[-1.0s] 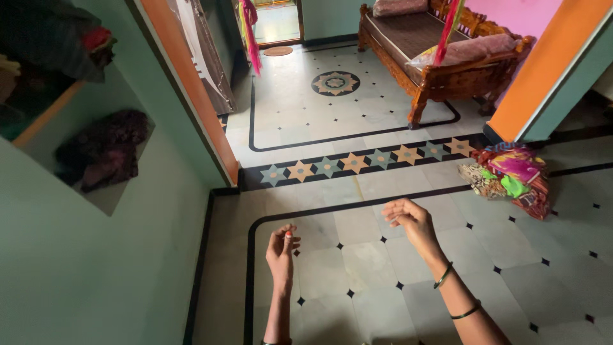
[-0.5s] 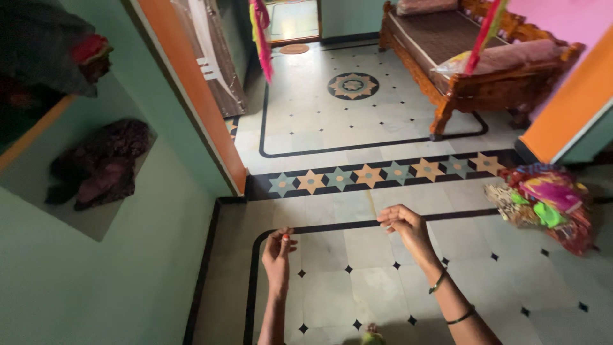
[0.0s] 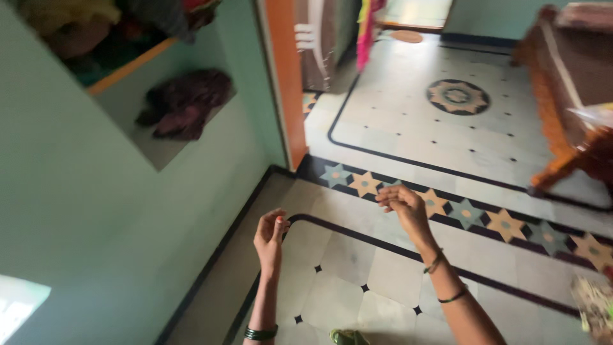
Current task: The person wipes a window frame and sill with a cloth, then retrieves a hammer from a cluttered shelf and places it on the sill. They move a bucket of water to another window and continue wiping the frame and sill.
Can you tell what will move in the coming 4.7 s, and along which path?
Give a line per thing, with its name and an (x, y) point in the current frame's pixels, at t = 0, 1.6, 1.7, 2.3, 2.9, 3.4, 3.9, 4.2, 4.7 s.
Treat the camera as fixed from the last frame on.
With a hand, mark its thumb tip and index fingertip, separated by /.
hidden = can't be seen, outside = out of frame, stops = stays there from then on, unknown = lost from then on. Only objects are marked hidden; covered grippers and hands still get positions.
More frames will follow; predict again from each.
left hand: (280, 220)/(281, 213) outside outside outside outside outside outside outside outside
right hand: (392, 201)/(381, 194) outside outside outside outside outside outside outside outside

